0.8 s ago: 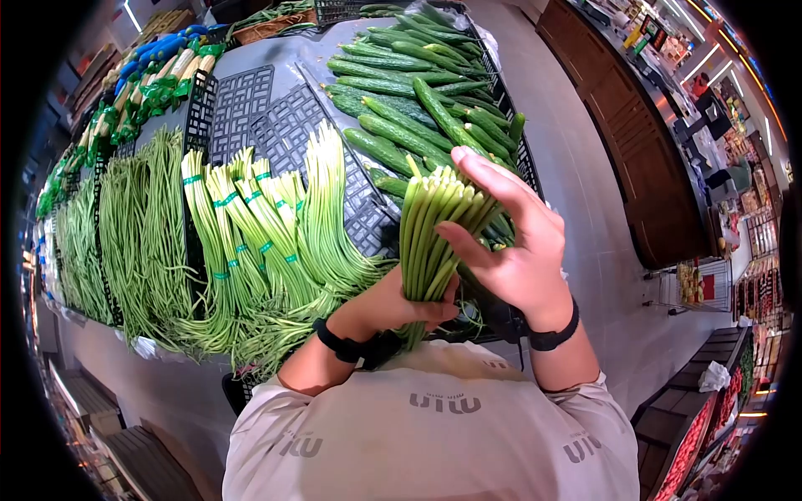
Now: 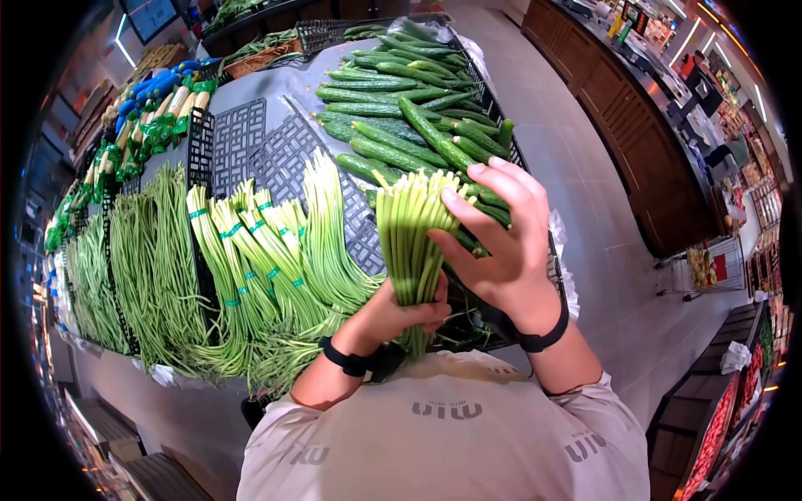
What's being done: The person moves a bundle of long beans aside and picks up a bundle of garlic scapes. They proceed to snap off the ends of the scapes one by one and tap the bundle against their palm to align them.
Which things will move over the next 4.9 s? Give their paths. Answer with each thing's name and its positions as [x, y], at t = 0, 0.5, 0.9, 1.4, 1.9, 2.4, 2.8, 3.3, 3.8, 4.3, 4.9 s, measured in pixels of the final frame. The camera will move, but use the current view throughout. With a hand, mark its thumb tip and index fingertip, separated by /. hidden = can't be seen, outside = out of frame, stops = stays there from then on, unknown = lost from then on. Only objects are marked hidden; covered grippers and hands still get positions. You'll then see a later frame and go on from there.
bundle of garlic scapes: [415, 248] [417, 254] [402, 239] [416, 251] [429, 264] [443, 314] [459, 320] [463, 320] [442, 283] [442, 276] [441, 312]
left hand: [446, 308]/[435, 296] [446, 315]/[438, 296] [436, 295]/[433, 280] [449, 307]/[440, 295] [459, 329]/[468, 278] [433, 377]/[460, 348] [459, 360]/[475, 310] [463, 370]/[485, 321] [444, 336]/[469, 279] [438, 331]/[461, 268] [454, 363]/[466, 329]
right hand: [447, 227]/[457, 199] [443, 221]/[453, 197] [425, 270]/[429, 245] [437, 221]/[457, 209] [382, 281]/[429, 177] [415, 369]/[410, 329] [429, 334]/[474, 288] [440, 340]/[482, 282] [422, 292]/[459, 226] [419, 274]/[459, 216] [529, 309]/[504, 268]

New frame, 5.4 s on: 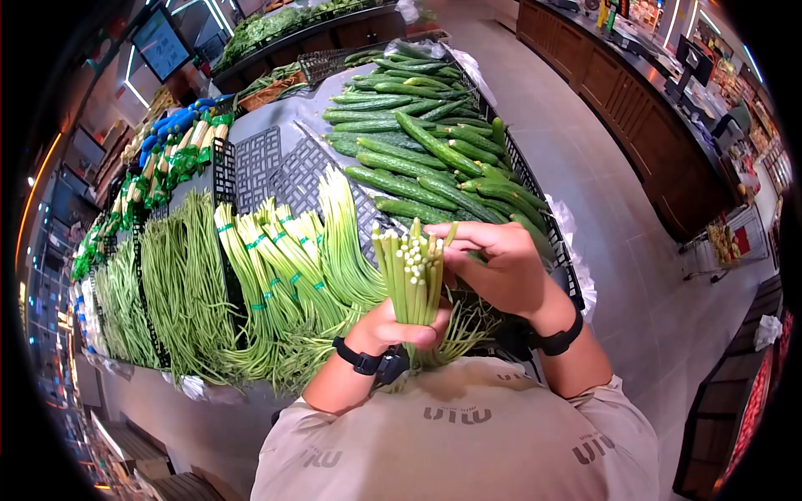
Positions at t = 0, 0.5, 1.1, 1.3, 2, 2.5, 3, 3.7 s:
bundle of garlic scapes: [414, 283] [400, 287] [395, 260] [386, 265] [385, 261] [378, 254] [391, 253] [419, 262]
left hand: [431, 333]/[443, 299] [418, 336]/[431, 313] [414, 324]/[429, 315] [403, 313]/[416, 313] [381, 299]/[403, 286] [380, 293]/[394, 284] [408, 296]/[411, 285] [439, 317]/[447, 286]
right hand: [444, 252]/[432, 232] [416, 263]/[395, 241] [365, 264]/[372, 174] [353, 234]/[349, 184] [393, 276]/[380, 241] [403, 246]/[394, 220] [420, 219]/[420, 218] [398, 258]/[389, 202]

